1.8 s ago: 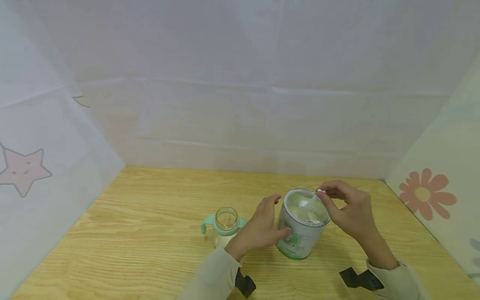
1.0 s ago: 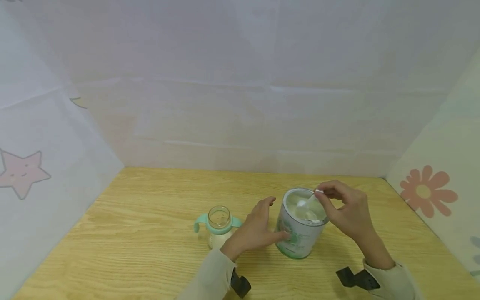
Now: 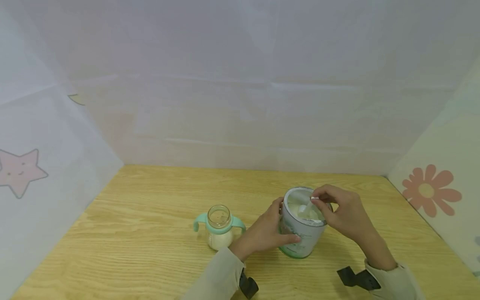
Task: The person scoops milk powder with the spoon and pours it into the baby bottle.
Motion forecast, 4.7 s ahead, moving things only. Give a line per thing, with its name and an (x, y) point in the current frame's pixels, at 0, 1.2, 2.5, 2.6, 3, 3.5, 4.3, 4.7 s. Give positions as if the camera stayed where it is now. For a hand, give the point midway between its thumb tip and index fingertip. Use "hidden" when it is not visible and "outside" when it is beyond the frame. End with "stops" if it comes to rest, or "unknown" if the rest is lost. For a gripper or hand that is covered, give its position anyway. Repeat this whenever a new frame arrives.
right hand: (320, 202) (312, 208) (318, 201) stops

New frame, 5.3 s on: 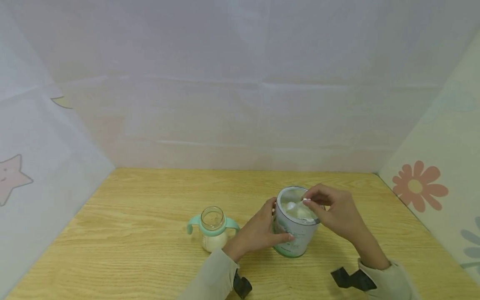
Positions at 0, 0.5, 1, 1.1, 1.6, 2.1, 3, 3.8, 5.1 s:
white plastic measuring spoon: (297, 204) (300, 213) (304, 210) (305, 208) (309, 205) (312, 204) (319, 197) (318, 193) (300, 187)
left hand: (293, 216) (293, 216) (293, 216) (293, 216) (293, 216) (293, 216) (293, 216) (284, 216) (263, 225)
right hand: (310, 203) (305, 210) (312, 202) (314, 199) (321, 192) (329, 189) (341, 181) (337, 174) (313, 160)

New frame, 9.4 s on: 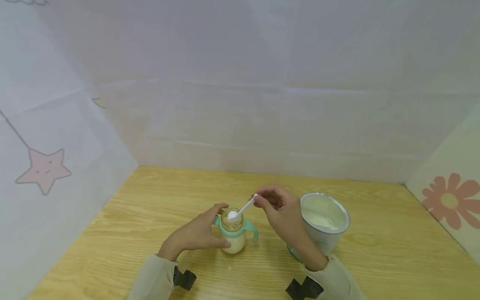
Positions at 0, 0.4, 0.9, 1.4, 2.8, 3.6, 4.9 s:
white plastic measuring spoon: (241, 210) (241, 215) (241, 220) (240, 222) (241, 222) (247, 215) (303, 197)
right hand: (259, 198) (261, 209) (262, 218) (262, 227) (263, 239) (274, 228) (337, 206)

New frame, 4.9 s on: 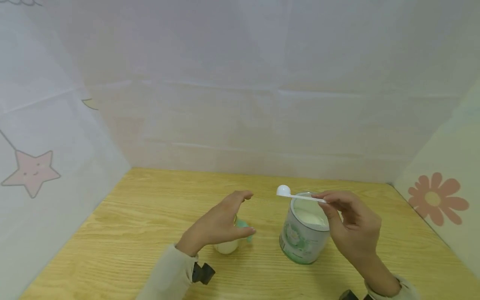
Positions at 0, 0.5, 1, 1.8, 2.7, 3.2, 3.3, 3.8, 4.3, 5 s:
white plastic measuring spoon: (295, 196) (316, 195) (323, 203) (312, 207) (310, 209) (307, 210) (307, 210) (302, 212) (300, 213) (306, 214)
left hand: (259, 212) (274, 217) (289, 221) (300, 224) (304, 221) stops
right hand: (327, 204) (347, 200) (348, 201) (329, 202) (325, 204) (321, 204) (319, 205) (312, 206) (307, 209) (313, 206)

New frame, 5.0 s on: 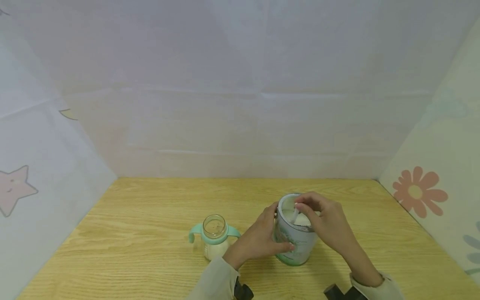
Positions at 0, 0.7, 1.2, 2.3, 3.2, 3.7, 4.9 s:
white plastic measuring spoon: (295, 215) (302, 214) (304, 210) (299, 217) (309, 212) (312, 211) (316, 207)
right hand: (301, 207) (312, 201) (319, 196) (303, 208) (319, 197) (325, 194) (336, 187)

